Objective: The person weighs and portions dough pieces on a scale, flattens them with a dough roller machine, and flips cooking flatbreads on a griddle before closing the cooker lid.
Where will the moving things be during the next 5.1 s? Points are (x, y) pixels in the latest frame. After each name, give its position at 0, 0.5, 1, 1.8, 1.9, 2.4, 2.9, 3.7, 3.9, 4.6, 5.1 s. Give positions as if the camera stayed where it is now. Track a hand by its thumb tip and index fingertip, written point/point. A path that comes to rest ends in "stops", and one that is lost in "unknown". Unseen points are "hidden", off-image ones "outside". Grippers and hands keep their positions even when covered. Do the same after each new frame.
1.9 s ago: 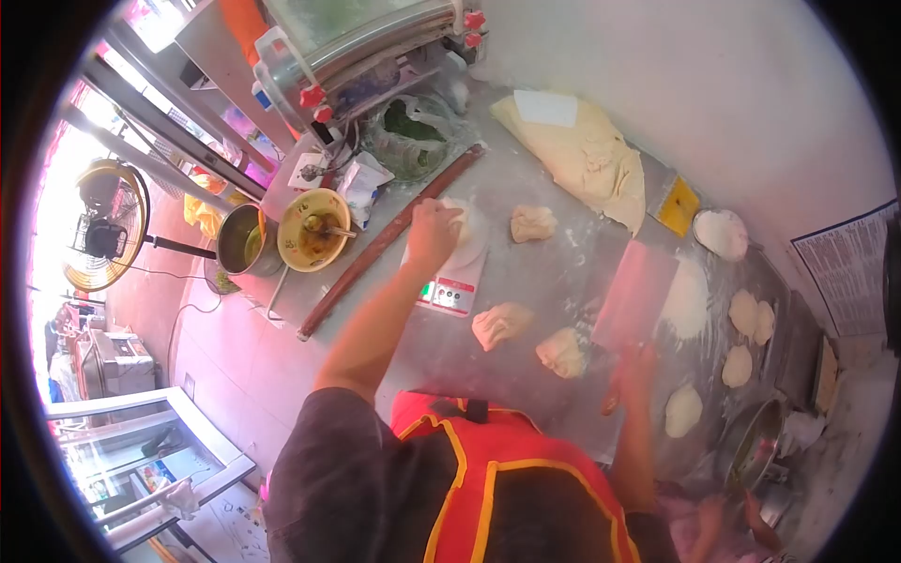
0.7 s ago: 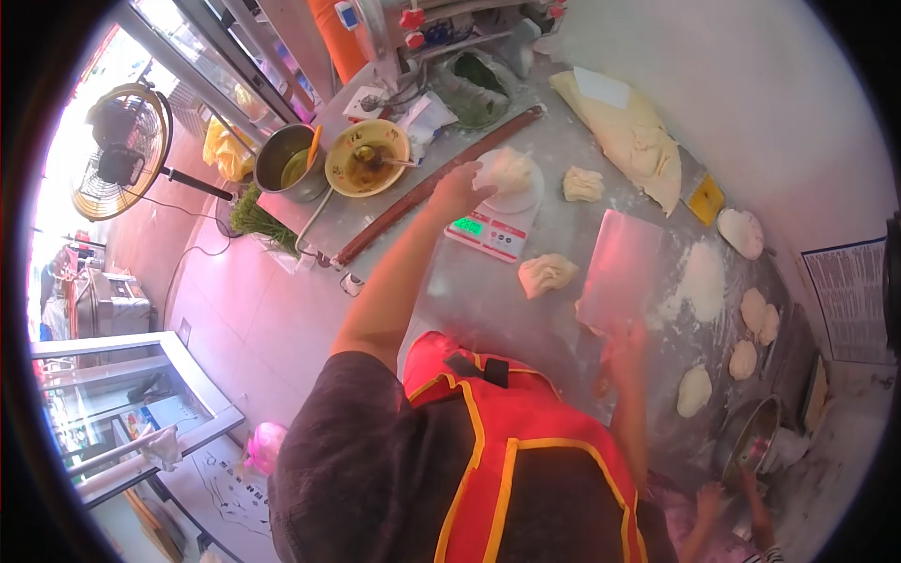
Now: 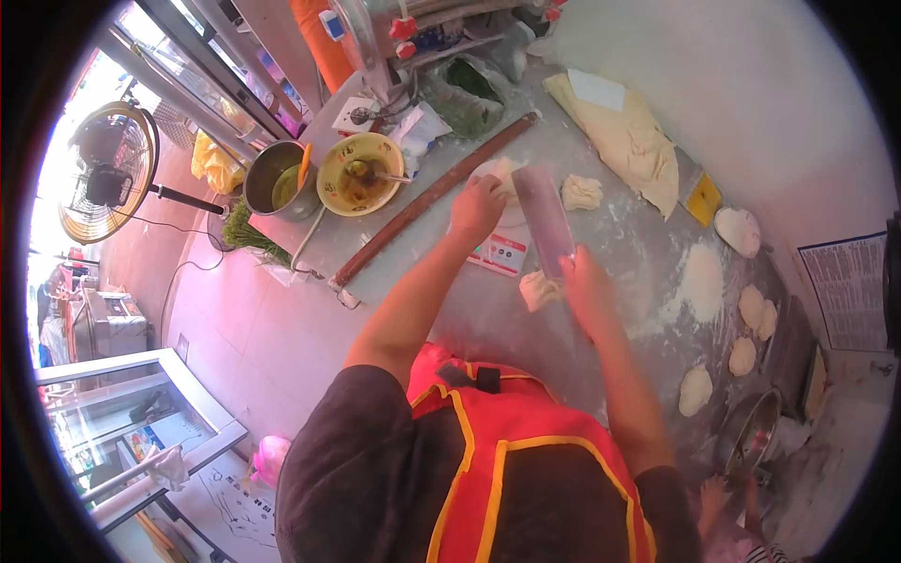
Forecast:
cleaver with wooden handle: (543, 221) (513, 201) (614, 266) (625, 283) (613, 274) (515, 218) (578, 241) (728, 208) (722, 182) (705, 194) (705, 194)
small dough scrap: hidden (486, 201) (422, 240) (472, 199) (478, 203) (471, 207) (451, 215) hidden hidden hidden hidden
left hand: (504, 198)/(497, 187) (506, 235)/(507, 236) (416, 235)/(427, 223) (481, 201)/(481, 195) (487, 205)/(478, 196) (485, 213)/(478, 214) (465, 216)/(458, 211) (650, 138)/(644, 137) (663, 146)/(655, 131) (584, 112)/(586, 128) (524, 188)/(505, 161)
right hand: (565, 260)/(575, 262) (544, 236)/(551, 234) (619, 301)/(621, 299) (623, 321)/(626, 316) (614, 314)/(616, 310) (552, 261)/(559, 256) (600, 288)/(607, 282) (707, 244)/(715, 230) (699, 218)/(707, 199) (680, 305)/(695, 291) (648, 363)/(668, 347)

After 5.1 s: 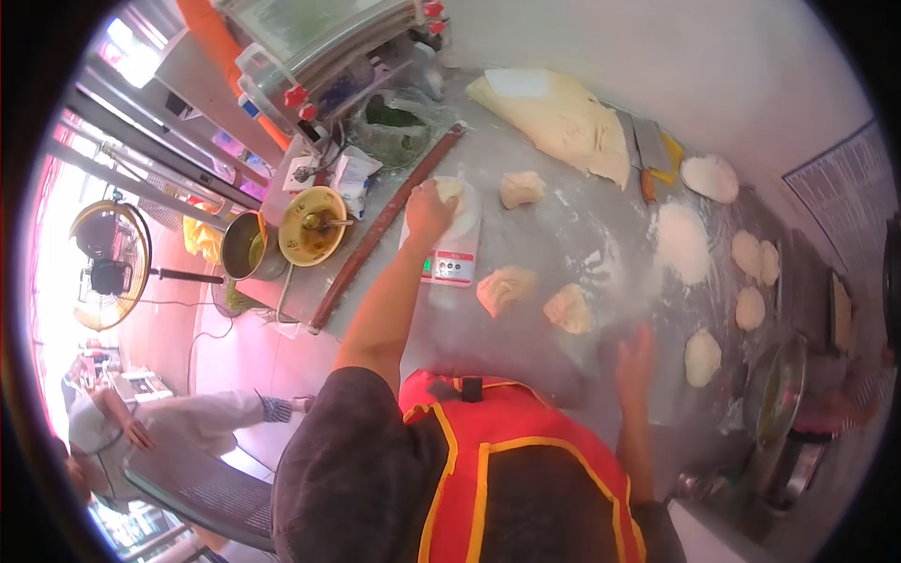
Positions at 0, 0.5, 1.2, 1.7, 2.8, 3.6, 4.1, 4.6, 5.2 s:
white digital kitchen scale: (450, 242) (450, 242) (436, 236) (439, 211) (667, 171) (656, 145) stops
dough portion: (445, 196) (567, 243) (564, 241) (564, 241) (564, 241) (564, 241) (564, 241) (596, 253) (617, 225)
left hand: (455, 200)/(432, 180) (559, 260)/(561, 228) (405, 259)/(400, 255) (419, 250)/(404, 237) (512, 243)/(513, 249) (584, 129)/(584, 110) (539, 192)/(542, 152) (525, 189)/(530, 161) (532, 170)/(529, 152)
right hand: (625, 343)/(643, 321) (606, 364)/(624, 340) (469, 253)/(479, 242) (468, 288)/(469, 272) (676, 189)/(669, 185) (671, 223)/(673, 218) (594, 278)/(612, 247) (597, 260)/(614, 238) (624, 209)/(632, 210)

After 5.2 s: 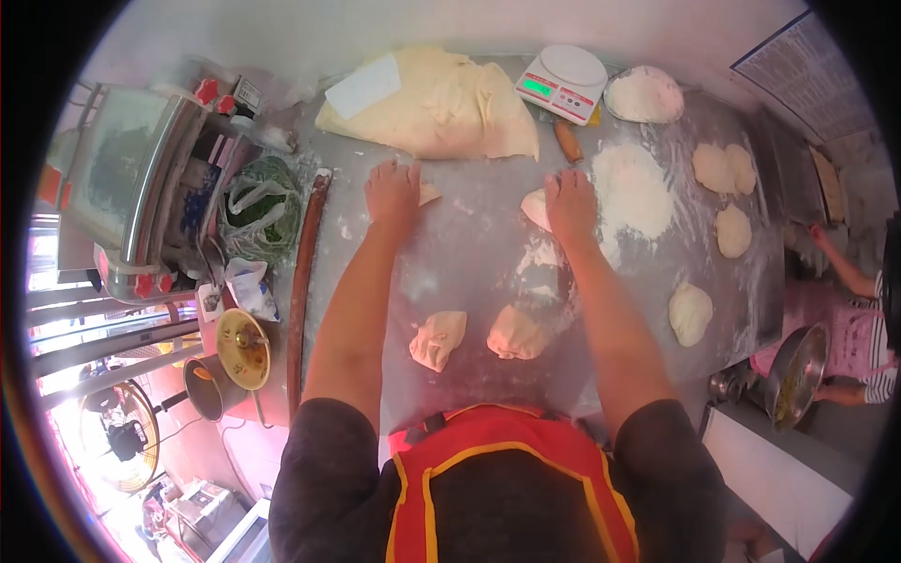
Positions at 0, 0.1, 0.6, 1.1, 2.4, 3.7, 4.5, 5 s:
dough portion: (543, 208) (536, 213) (522, 204) (503, 203) stops
dough portion: (418, 193) (425, 196) (430, 190) (381, 193) stops
dough portion: (438, 339) (438, 339) (438, 339) (438, 339) (452, 285) (375, 284) stops
dough portion: (518, 332) (518, 332) (518, 332) (518, 332) (502, 294) (515, 302) (460, 333) (475, 309)
left hand: (419, 186)/(407, 166) (429, 192)/(416, 166) (436, 203)/(422, 163) (426, 308)/(408, 263) (457, 308)/(447, 280) (521, 305)/(518, 276) (439, 346)/(425, 324) (479, 312)/(474, 281)
right hand: (544, 190)/(555, 186) (531, 211)/(542, 194) (523, 211)/(527, 172) (528, 302)/(540, 260) (505, 307)/(504, 285) (519, 294)/(523, 268) (476, 330)/(492, 299) (474, 312)/(489, 283)

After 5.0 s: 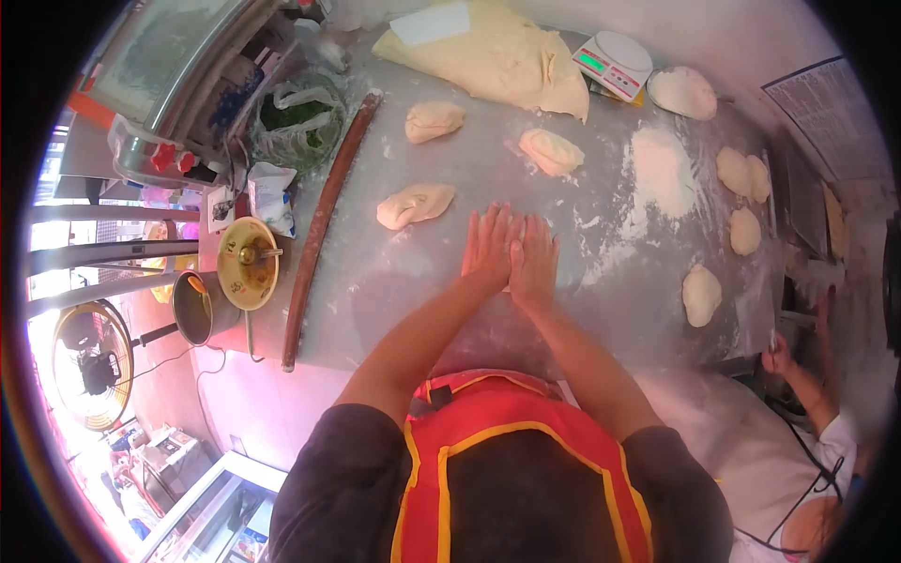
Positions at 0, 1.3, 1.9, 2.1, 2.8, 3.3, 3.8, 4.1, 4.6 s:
dough portion: (550, 152) (537, 225) (513, 256) (523, 166) stops
dough portion: (415, 205) (415, 205) (415, 205) (415, 205) (543, 269) (534, 251) (524, 275) (502, 281) (514, 260)
dough portion: (511, 246) (413, 276) stops
left hand: (517, 249)/(517, 216) (535, 223)/(530, 195) (502, 251)/(496, 232) (464, 187)/(445, 153) (545, 283)/(545, 251) (537, 255)/(536, 224) (515, 268)/(518, 250) (487, 263)/(477, 234) (509, 298)/(520, 268)
right hand: (514, 246)/(532, 220) (542, 216)/(554, 192) (533, 247)/(540, 231) (564, 190)/(577, 179) (581, 278)/(599, 253) (538, 252)/(551, 225) (533, 278)/(543, 249) (514, 286)/(519, 267) (541, 298)/(540, 266)

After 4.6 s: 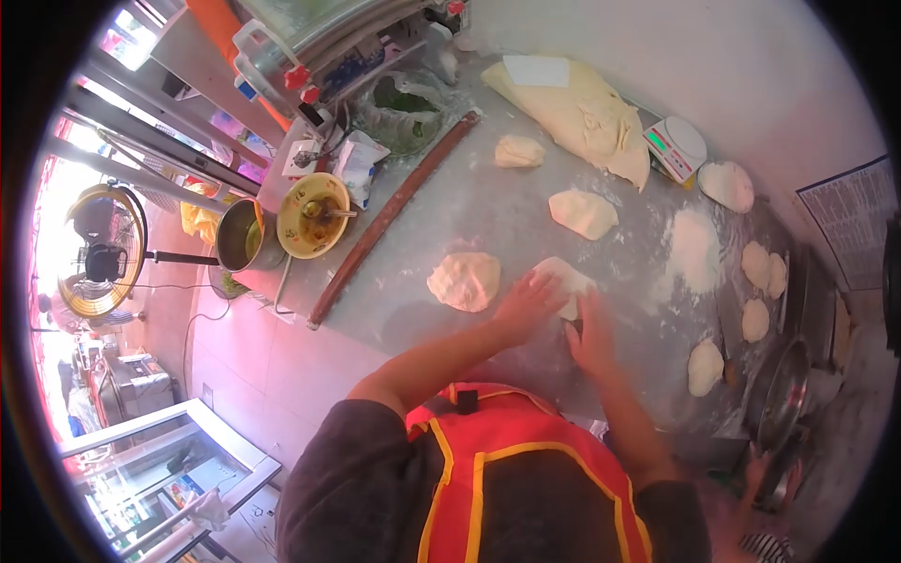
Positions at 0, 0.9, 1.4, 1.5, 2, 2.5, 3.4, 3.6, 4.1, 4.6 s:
dough portion: (518, 152) (522, 158) (589, 300) (589, 320) (590, 305) (582, 316) (586, 307) (559, 314) (570, 314) (556, 323)
dough portion: (562, 286) (465, 196) stops
dough portion: (465, 280) (465, 280) (465, 280) (465, 280) (465, 280) (465, 280) (455, 270) (433, 243) stops
left hand: (547, 318)/(565, 294) (519, 166)/(517, 144) (589, 302)/(603, 281) (591, 322)/(597, 307) (588, 306)/(595, 280) (584, 278)/(582, 276) (486, 294)/(489, 265) (470, 255)/(463, 226) (564, 312)/(564, 308) (554, 324)/(543, 298)
right hand: (574, 326)/(581, 297) (640, 355)/(654, 346) (637, 342)/(647, 331) (634, 322)/(642, 310) (597, 298)/(612, 280) (641, 306)/(639, 300) (571, 314)/(592, 290) (549, 321)/(568, 290) (566, 332)/(583, 306) (572, 327)/(565, 313)

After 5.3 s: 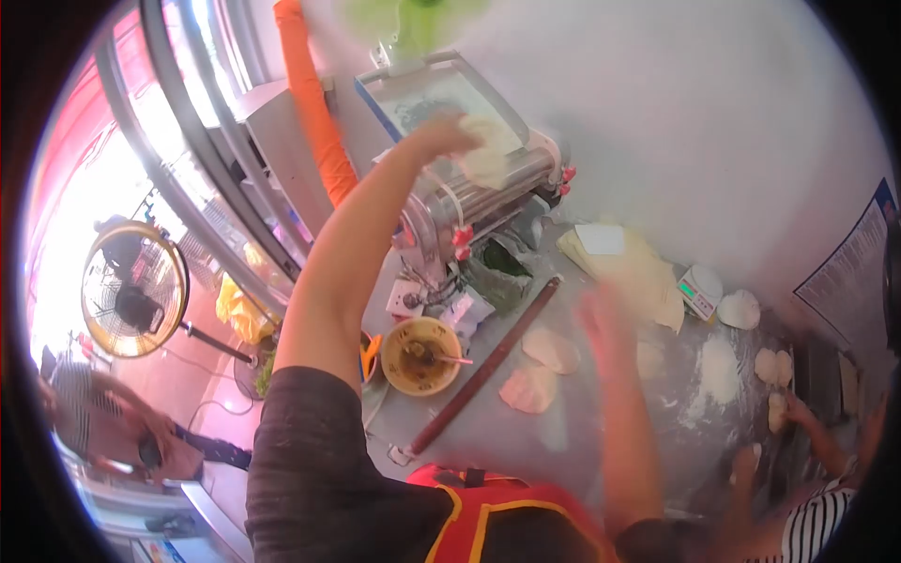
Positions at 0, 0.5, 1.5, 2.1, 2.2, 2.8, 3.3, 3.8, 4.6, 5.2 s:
dough portion: (484, 151) (470, 162) (469, 160) (472, 165) (473, 165) (479, 180) (498, 218) (506, 229) (512, 243) (533, 257)
left hand: (480, 144)/(471, 131) (473, 157)/(472, 142) (469, 158)/(469, 148) (467, 156)/(471, 151) (467, 157)/(471, 151) (474, 162)/(475, 155) (477, 167)/(478, 158) (479, 171)/(479, 158) (477, 163)/(472, 151) (530, 329)/(533, 333)
right hand: (599, 302)/(604, 284) (629, 410)/(635, 399) (464, 267)/(462, 275) (500, 210)/(481, 209) (501, 209)/(480, 209) (498, 212)/(490, 208) (506, 232)/(504, 230) (520, 248)/(519, 242) (545, 281)/(544, 279) (577, 288)/(578, 283)

